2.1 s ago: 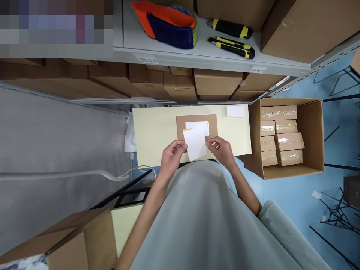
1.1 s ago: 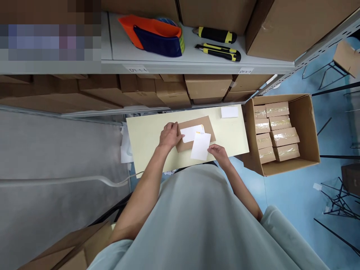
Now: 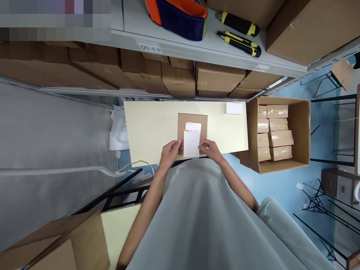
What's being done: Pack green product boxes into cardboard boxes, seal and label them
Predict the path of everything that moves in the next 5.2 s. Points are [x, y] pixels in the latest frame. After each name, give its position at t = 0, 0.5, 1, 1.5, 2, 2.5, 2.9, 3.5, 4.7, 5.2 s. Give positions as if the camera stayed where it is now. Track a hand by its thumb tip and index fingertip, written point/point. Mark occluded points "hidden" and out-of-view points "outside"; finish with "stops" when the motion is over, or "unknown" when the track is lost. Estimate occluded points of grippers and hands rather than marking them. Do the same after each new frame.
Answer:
white shipping label: [192, 143] [192, 137] stops
left hand: [181, 141]/[183, 144] [184, 136]/[184, 138] [184, 135]/[185, 137] [185, 134]/[185, 137] [185, 135]/[185, 137] [185, 135]/[185, 137] [185, 135]/[185, 137] [185, 134]/[185, 136] [188, 126]/[187, 128] [186, 129]/[189, 128]
right hand: [198, 146]/[200, 147] [197, 138]/[199, 142] [198, 137]/[199, 141] [198, 136]/[198, 140] [199, 136]/[198, 140] [199, 137]/[199, 140] [199, 136]/[199, 140] [199, 137]/[199, 139] [197, 125]/[201, 128] [200, 124]/[201, 128]

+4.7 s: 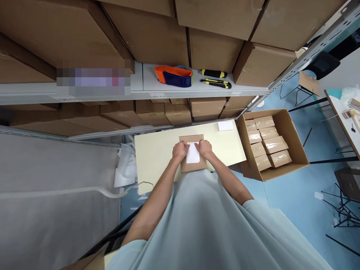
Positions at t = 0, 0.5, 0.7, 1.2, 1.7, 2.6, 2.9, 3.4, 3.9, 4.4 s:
white shipping label: [192, 152] [193, 152] [193, 153] [193, 152] [192, 152] [194, 153] [190, 153] [187, 152] [178, 148] [177, 148]
small flat cardboard box: [192, 153] [192, 153] [192, 153] [192, 153] [192, 153] [193, 153] [190, 153] [187, 153] [178, 149] [178, 149]
left hand: [188, 146]/[188, 147] [187, 148]/[189, 147] [189, 156]/[190, 150] [189, 161]/[189, 156] [191, 155]/[192, 147] [184, 169]/[183, 164] [175, 166]/[175, 161] [182, 165]/[180, 171] [167, 154]/[164, 153] [168, 91]/[163, 80]
right hand: [196, 144]/[200, 146] [198, 142]/[200, 146] [197, 149]/[198, 147] [198, 159]/[196, 156] [194, 154]/[194, 145] [205, 166]/[207, 159] [197, 169]/[198, 169] [204, 145]/[204, 140] [198, 161]/[195, 153] [181, 95]/[179, 83]

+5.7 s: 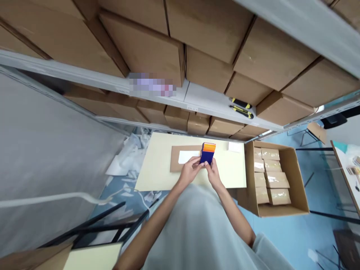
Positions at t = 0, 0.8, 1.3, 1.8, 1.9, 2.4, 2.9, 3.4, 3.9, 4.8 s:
orange and blue tape dispenser: [208, 154] [205, 164] [201, 173] [199, 186] [200, 187] [212, 191] [226, 190] [223, 171] [221, 164] [220, 165]
left hand: [204, 164]/[204, 160] [193, 161]/[193, 153] [189, 168]/[193, 163] [188, 183]/[189, 184] [189, 184]/[191, 186] [202, 189]/[201, 190] [204, 186]/[204, 187] [197, 176]/[195, 176] [195, 170]/[195, 170] [203, 157]/[201, 161]
right hand: [206, 161]/[205, 159] [204, 173]/[204, 165] [198, 184]/[202, 180] [196, 198]/[201, 193] [198, 200]/[203, 195] [213, 202]/[217, 198] [229, 199]/[231, 196] [222, 177]/[224, 173] [221, 170]/[224, 165] [220, 171]/[222, 168]

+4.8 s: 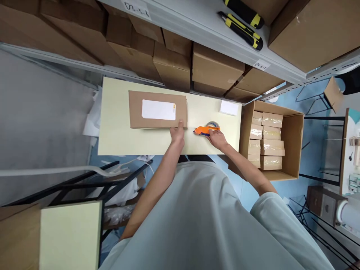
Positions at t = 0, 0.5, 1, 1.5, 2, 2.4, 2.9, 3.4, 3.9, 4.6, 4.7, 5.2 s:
white shipping label: [159, 110] [178, 104] [176, 105] [176, 110] [179, 120] [170, 119] [159, 118] [164, 122] [166, 126] [163, 113] stops
small flat cardboard box: [158, 110] [177, 107] [176, 107] [177, 110] [178, 120] [168, 120] [166, 120] [171, 121] [173, 126] [162, 114] [161, 114] [164, 116]
orange and blue tape dispenser: [207, 130] [190, 144] [191, 142] [210, 147] [208, 132] [190, 137] [179, 140] [193, 150] [221, 134] [190, 136] [190, 138] [215, 146]
left hand: [182, 118]/[180, 122] [183, 113]/[170, 98] [199, 119]/[201, 111] [201, 120]/[204, 111] [198, 139]/[204, 126] [174, 109]/[157, 98] [195, 125]/[192, 110] [197, 124]/[194, 110] [198, 134]/[198, 122] [191, 129]/[193, 121] [189, 129]/[193, 122] [185, 134]/[193, 128]
right hand: [206, 136]/[210, 133] [189, 151]/[193, 144] [195, 147]/[195, 143] [211, 153]/[213, 151] [211, 138]/[212, 133] [197, 141]/[193, 136] [186, 145]/[183, 141] [195, 157]/[197, 150] [224, 140]/[226, 136] [193, 143]/[192, 141] [194, 144]/[192, 141] [216, 153]/[218, 149]

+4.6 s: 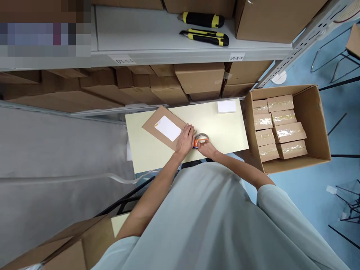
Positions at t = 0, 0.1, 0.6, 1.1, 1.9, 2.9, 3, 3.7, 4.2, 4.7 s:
white shipping label: [168, 128] [168, 128] [170, 129] [177, 132] stops
small flat cardboard box: [167, 129] [167, 129] [170, 129] [177, 132] stops
orange and blue tape dispenser: [199, 141] [200, 142] [225, 144] [214, 136] [208, 108] [145, 22] [145, 22] [157, 28] stops
left hand: [194, 135]/[194, 127] [193, 135]/[195, 128] [191, 140]/[197, 133] [198, 147]/[202, 139] [199, 131]/[200, 119] [158, 77]/[163, 66] [163, 89]/[167, 79] [174, 152]/[168, 145] [186, 153]/[177, 149] [185, 152]/[177, 148]
right hand: [200, 147]/[200, 145] [202, 148]/[200, 145] [225, 151]/[226, 147] [213, 141]/[217, 138] [204, 114]/[212, 109] [135, 30]/[137, 16] [143, 29]/[143, 16] [207, 145]/[208, 144] [195, 144]/[199, 138] [190, 142]/[197, 134]

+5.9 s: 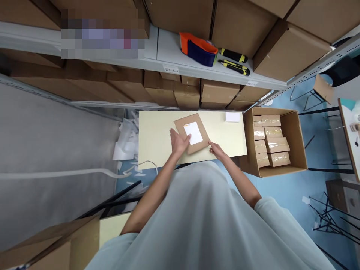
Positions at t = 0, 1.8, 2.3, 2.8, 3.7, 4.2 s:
small flat cardboard box: [192, 134] [193, 141] [223, 154] [258, 157] [271, 145] [262, 134]
left hand: [190, 131]/[175, 124] [181, 138]/[179, 141] [213, 149]/[211, 144] [250, 151]/[249, 144] [267, 137]/[265, 133] [259, 123]/[259, 118]
right hand: [210, 140]/[208, 143] [210, 140]/[208, 139] [242, 163]/[239, 158] [279, 168]/[271, 163] [284, 155]/[278, 153] [272, 145]/[266, 148]

